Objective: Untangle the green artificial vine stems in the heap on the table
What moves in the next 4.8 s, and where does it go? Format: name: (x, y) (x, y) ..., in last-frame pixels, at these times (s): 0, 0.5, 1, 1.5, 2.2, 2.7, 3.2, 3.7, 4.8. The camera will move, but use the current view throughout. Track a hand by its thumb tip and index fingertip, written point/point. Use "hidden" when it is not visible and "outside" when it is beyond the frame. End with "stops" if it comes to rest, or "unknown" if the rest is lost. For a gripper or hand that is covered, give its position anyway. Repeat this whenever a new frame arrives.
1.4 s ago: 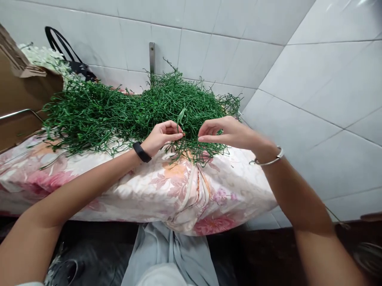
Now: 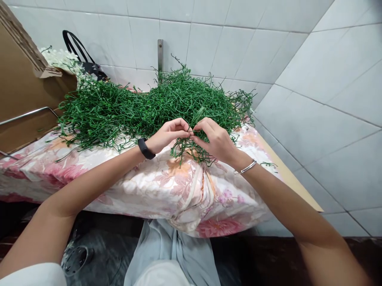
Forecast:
green artificial vine stem with leaf: (192, 131) (191, 136) (191, 135) (192, 137) (188, 124) (188, 128) (191, 132) (190, 133) (192, 137)
left hand: (191, 134)/(186, 130) (192, 138)/(189, 136) (189, 139)/(191, 138) (189, 141)/(192, 141) (186, 128)/(190, 123) (186, 132)/(186, 122) (192, 138)/(191, 127) (191, 136)/(188, 131) (192, 139)/(189, 138)
right hand: (194, 136)/(196, 132) (196, 137)/(191, 138) (196, 135)/(193, 138) (201, 136)/(196, 141) (208, 128)/(201, 129) (198, 132)/(195, 133) (194, 134)/(195, 133) (193, 135)/(192, 132) (196, 137)/(192, 137)

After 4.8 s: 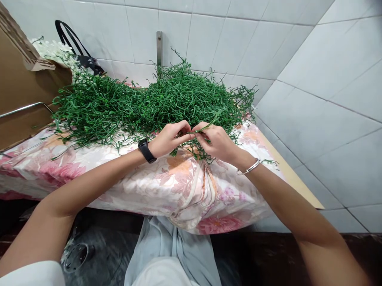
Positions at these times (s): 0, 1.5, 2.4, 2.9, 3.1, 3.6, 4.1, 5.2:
green artificial vine stem with leaf: (193, 133) (198, 141) (198, 136) (172, 108) (180, 118) (187, 123) (191, 126) (191, 127)
left hand: (193, 136)/(190, 135) (196, 146)/(195, 149) (197, 139)/(193, 142) (175, 108)/(178, 111) (184, 114)/(189, 120) (190, 117)/(199, 117) (191, 123)/(194, 123) (192, 131)/(188, 125)
right hand: (197, 134)/(193, 134) (206, 142)/(200, 143) (202, 139)/(198, 139) unknown

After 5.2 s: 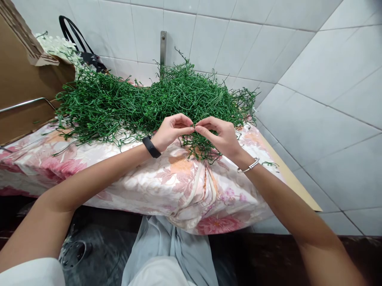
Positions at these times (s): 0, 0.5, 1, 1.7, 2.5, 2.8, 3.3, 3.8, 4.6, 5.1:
green artificial vine stem with leaf: (195, 127) (193, 124) (192, 122) (194, 124) (193, 123) (193, 126) (193, 128) (196, 133) (202, 135) (199, 132)
left hand: (195, 131)/(191, 125) (192, 127)/(189, 122) (191, 124)/(188, 120) (191, 124)/(191, 123) (191, 123)/(190, 123) (193, 126)/(191, 126) (194, 130)/(192, 130) (196, 136)/(194, 139) (200, 137)/(198, 143) (196, 133)/(190, 140)
right hand: (196, 131)/(197, 128) (201, 133)/(197, 122) (206, 136)/(196, 121) (208, 140)/(193, 123) (203, 137)/(197, 120) (198, 136)/(195, 126) (197, 140)/(194, 130) (201, 133)/(198, 135) (207, 132)/(204, 137) (200, 128)/(203, 137)

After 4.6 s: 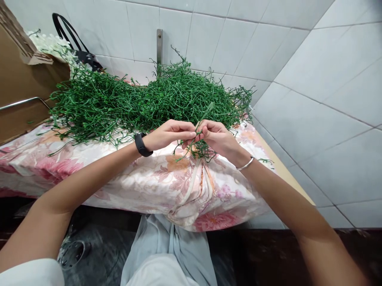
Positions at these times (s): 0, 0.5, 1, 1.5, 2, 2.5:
green artificial vine stem with leaf: (197, 132) (194, 129) (201, 127) (194, 125) (188, 125) (188, 124)
left hand: (195, 134)/(194, 141) (192, 131)/(186, 138) (188, 129)/(188, 135) (187, 128)/(186, 123) (190, 123)/(185, 124) (190, 110)/(187, 114)
right hand: (202, 129)/(199, 135) (196, 126)/(199, 135) (219, 114)/(217, 119) (202, 118)/(200, 125) (192, 129)/(192, 131) (192, 127)/(192, 134)

